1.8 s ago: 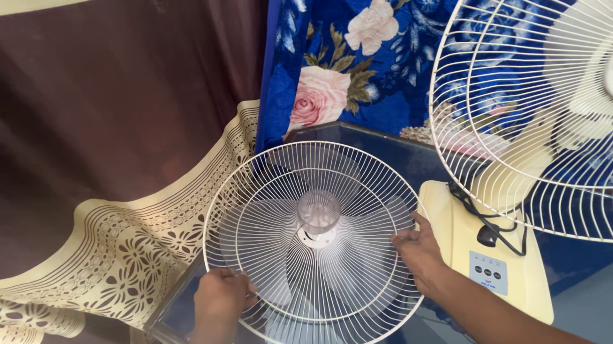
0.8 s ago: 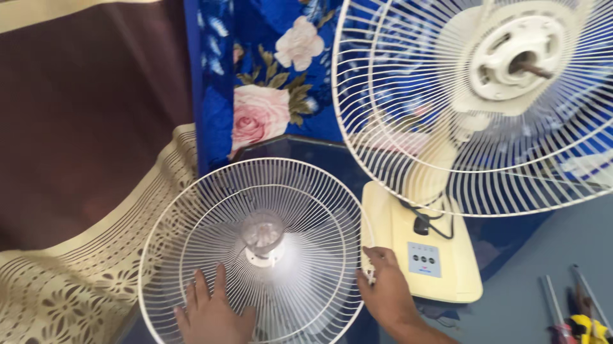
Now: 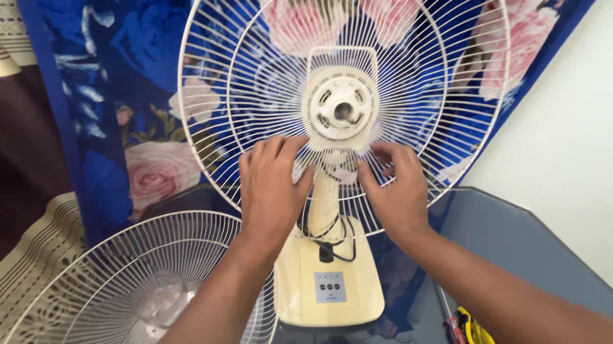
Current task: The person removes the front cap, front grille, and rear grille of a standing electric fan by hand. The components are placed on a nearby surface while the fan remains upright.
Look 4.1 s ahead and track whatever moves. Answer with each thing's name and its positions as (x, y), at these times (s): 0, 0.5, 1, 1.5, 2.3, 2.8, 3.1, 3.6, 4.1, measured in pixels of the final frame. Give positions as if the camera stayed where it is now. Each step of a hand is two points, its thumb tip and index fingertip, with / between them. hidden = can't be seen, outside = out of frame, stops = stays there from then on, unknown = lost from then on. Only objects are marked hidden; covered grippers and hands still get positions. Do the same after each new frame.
white plastic grille lock nut: (341, 109) (351, 112) (351, 113) (353, 110) (354, 111) (348, 109) stops
left hand: (313, 169)/(306, 138) (345, 130)/(346, 98) (339, 134)/(348, 94) (345, 132)/(351, 90) (343, 133)/(342, 100) (337, 128)/(344, 94) (336, 131)/(348, 94) (340, 134)/(345, 94) (338, 133)/(344, 99)
right hand: (361, 164)/(376, 148) (347, 139)/(374, 107) (341, 125)/(369, 107) (353, 122)/(364, 108) (349, 136)/(372, 103) (368, 145)/(348, 93) (365, 143)/(347, 93) (358, 140)/(345, 93) (356, 144)/(348, 96)

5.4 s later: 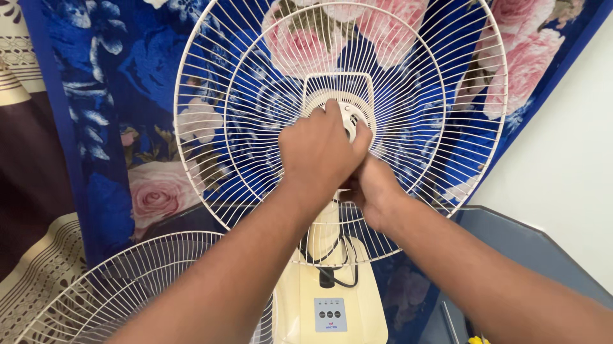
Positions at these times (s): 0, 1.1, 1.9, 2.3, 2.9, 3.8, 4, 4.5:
white plastic grille lock nut: (348, 127) (346, 132) (343, 127) (334, 129) stops
left hand: (359, 126)/(330, 127) (347, 118)/(333, 116) (347, 118)/(324, 120) (314, 128)/(329, 158) (328, 114)/(325, 142) (333, 122)/(331, 150) (332, 119)/(334, 145) (334, 115)/(332, 146)
right hand: (350, 148)/(333, 164) (347, 120)/(326, 141) (351, 122)/(325, 148) (342, 110)/(346, 151) (340, 110)/(343, 157) (343, 115)/(345, 168) (343, 114)/(343, 168) (345, 114)/(337, 159)

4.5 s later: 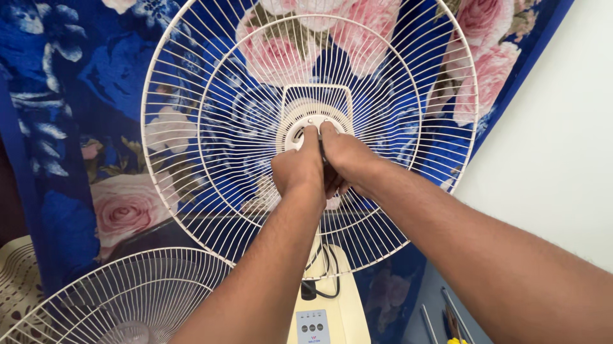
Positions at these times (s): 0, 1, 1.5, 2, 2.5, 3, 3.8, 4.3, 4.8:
left hand: (315, 128)/(313, 158) (320, 129)/(312, 156) (324, 129)/(310, 153) (306, 136)/(301, 162) (302, 133)/(325, 162) (302, 137)/(316, 158) (307, 138)/(324, 153) (308, 137)/(326, 155) (301, 132)/(321, 163)
right hand: (325, 126)/(318, 171) (331, 125)/(317, 165) (334, 128)/(309, 156) (333, 127)/(313, 168) (330, 126)/(337, 133) (312, 131)/(330, 142) (306, 134)/(335, 137) (308, 135)/(334, 136) (338, 115)/(333, 134)

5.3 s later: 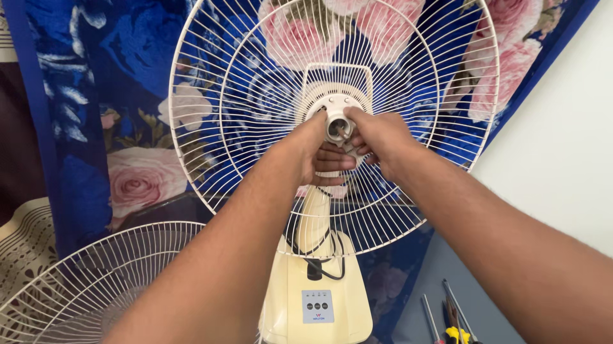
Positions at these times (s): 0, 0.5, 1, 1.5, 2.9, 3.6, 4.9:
left hand: (326, 109)/(346, 148) (311, 112)/(343, 137) (314, 116)/(344, 137) (312, 119)/(350, 140) (321, 111)/(311, 112) (315, 138)/(358, 117) (315, 147)/(340, 115)
right hand: (347, 112)/(352, 135) (343, 111)/(345, 128) (346, 110)/(347, 128) (341, 106)/(349, 120) (351, 139)/(322, 156) (357, 126)/(320, 141) (351, 120)/(339, 144)

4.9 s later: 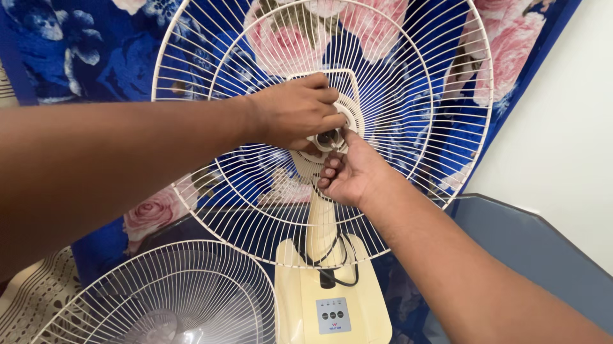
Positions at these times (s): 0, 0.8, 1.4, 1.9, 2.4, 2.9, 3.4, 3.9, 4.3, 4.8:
white plastic grille lock nut: (329, 134) (327, 132) (325, 130) (323, 130) (319, 133) (308, 127) (310, 132) (320, 130) stops
left hand: (308, 155)/(330, 121) (315, 154)/(332, 121) (321, 158)/(328, 121) (329, 154)/(325, 122) (325, 152)/(317, 121) (328, 137)/(294, 133) (333, 149)/(300, 139) (323, 172)/(302, 128) (316, 161)/(335, 114) (296, 143)/(337, 118)
right hand: (343, 124)/(332, 150) (339, 121)/(338, 152) (337, 120)/(333, 152) (332, 116)/(331, 149) (326, 117)/(338, 143) (296, 126)/(328, 134) (298, 130)/(326, 139) (375, 134)/(358, 165) (344, 145)/(313, 163) (343, 131)/(307, 147)

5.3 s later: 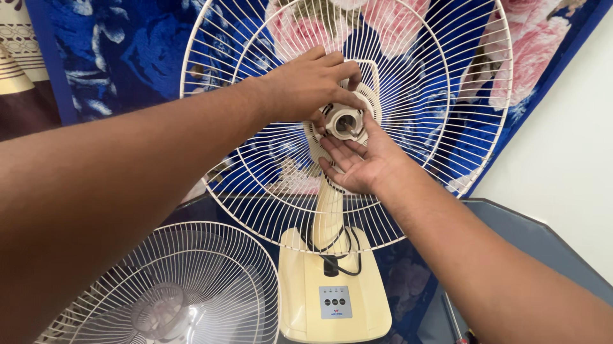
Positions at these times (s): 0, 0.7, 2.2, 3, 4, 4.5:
left hand: (315, 132)/(361, 108) (325, 143)/(347, 105) (354, 142)/(329, 130) (353, 111)/(361, 106) (344, 116)/(348, 110) (333, 116)/(341, 109)
right hand: (371, 111)/(340, 135) (350, 102)/(342, 129) (356, 113)/(360, 105) (331, 129)/(319, 133) (342, 129)/(333, 135) (351, 139)/(350, 138)

